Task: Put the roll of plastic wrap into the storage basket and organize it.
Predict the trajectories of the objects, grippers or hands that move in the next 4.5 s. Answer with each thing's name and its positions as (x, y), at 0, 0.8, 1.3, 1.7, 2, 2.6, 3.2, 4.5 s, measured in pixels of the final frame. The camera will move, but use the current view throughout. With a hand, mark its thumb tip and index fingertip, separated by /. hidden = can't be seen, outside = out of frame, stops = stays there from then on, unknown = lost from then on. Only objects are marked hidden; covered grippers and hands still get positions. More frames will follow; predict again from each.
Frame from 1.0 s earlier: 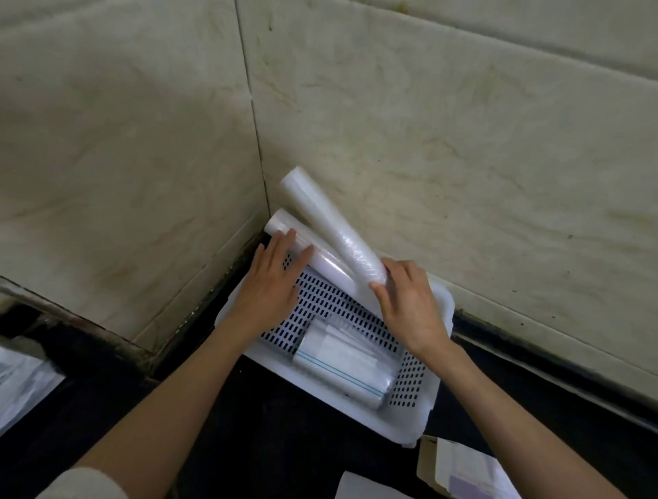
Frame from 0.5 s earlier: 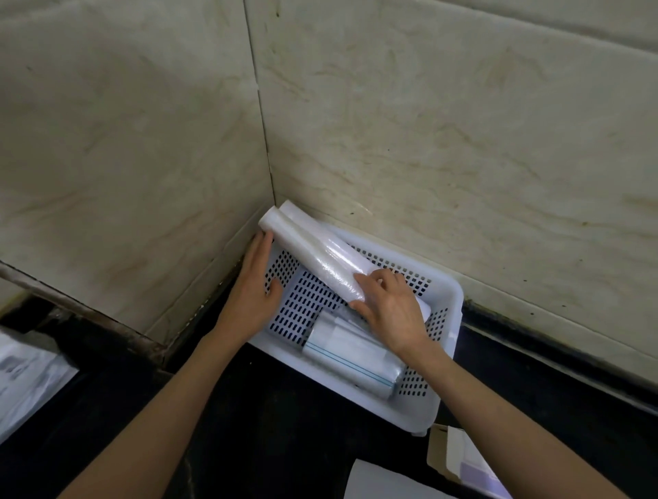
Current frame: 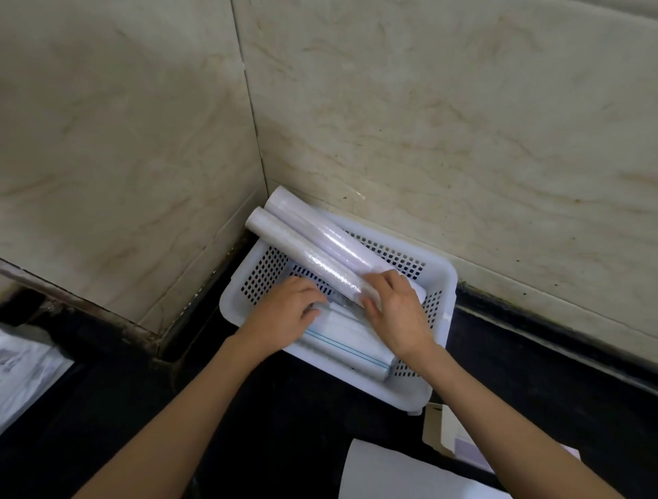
slim roll of plastic wrap: (314, 258) (326, 265) stops
folded zip bags with blue stripe: (347, 343) (345, 340) (410, 285) (431, 287) (427, 291) (427, 287) (346, 343) hidden
clear pack of plastic bags: hidden hidden (353, 337) (357, 343) (357, 347) (332, 314) (310, 294) (353, 326)
left hand: (318, 305)/(327, 295) (331, 329)/(339, 323) (325, 316)/(334, 293) (349, 325)/(355, 317) (337, 339)/(346, 325) (317, 307)/(323, 307) (297, 295)/(304, 284) (213, 394)/(211, 343)
right hand: (363, 296)/(362, 273) (349, 351)/(360, 354) (417, 297)/(421, 308) (431, 297)/(430, 291) (428, 300)/(426, 294) (426, 295)/(427, 293) (362, 346)/(364, 328) (264, 390)/(270, 332)

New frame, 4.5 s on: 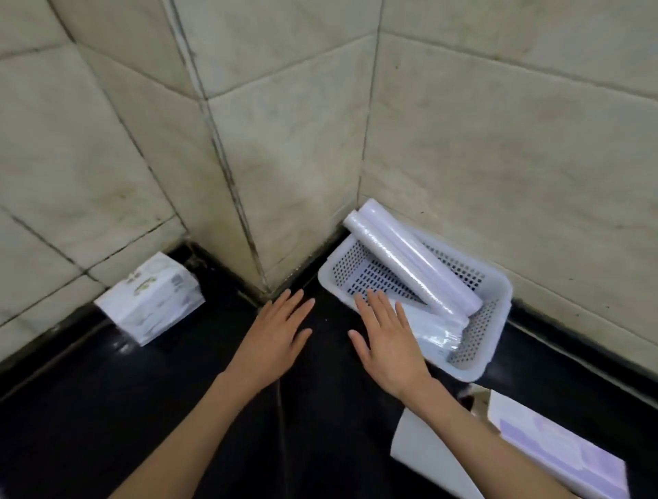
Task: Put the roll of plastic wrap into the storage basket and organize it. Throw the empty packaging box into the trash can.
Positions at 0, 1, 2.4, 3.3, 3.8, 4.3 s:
boxy white tissue pack: (144, 291) (114, 279) (153, 300) (181, 295) stops
soft crumpled white tissue pack: (167, 317) (183, 315) (169, 262) (154, 256) (154, 256) hidden
purple and white carton: (553, 444) (553, 444) (553, 444) (553, 444) (541, 438) outside
long white plastic wrap box: (437, 458) (437, 458) (437, 458) (437, 458) (480, 478) (501, 477)
left hand: (311, 326)/(313, 291) (130, 308)/(102, 266) (161, 321)/(130, 292) (371, 418)/(368, 373) (457, 496)/(468, 423) outside/(489, 461)
right hand: (349, 327)/(356, 290) (176, 308)/(176, 313) (176, 267)/(174, 272) (457, 416)/(449, 396) (515, 444)/(529, 401) (657, 497)/outside

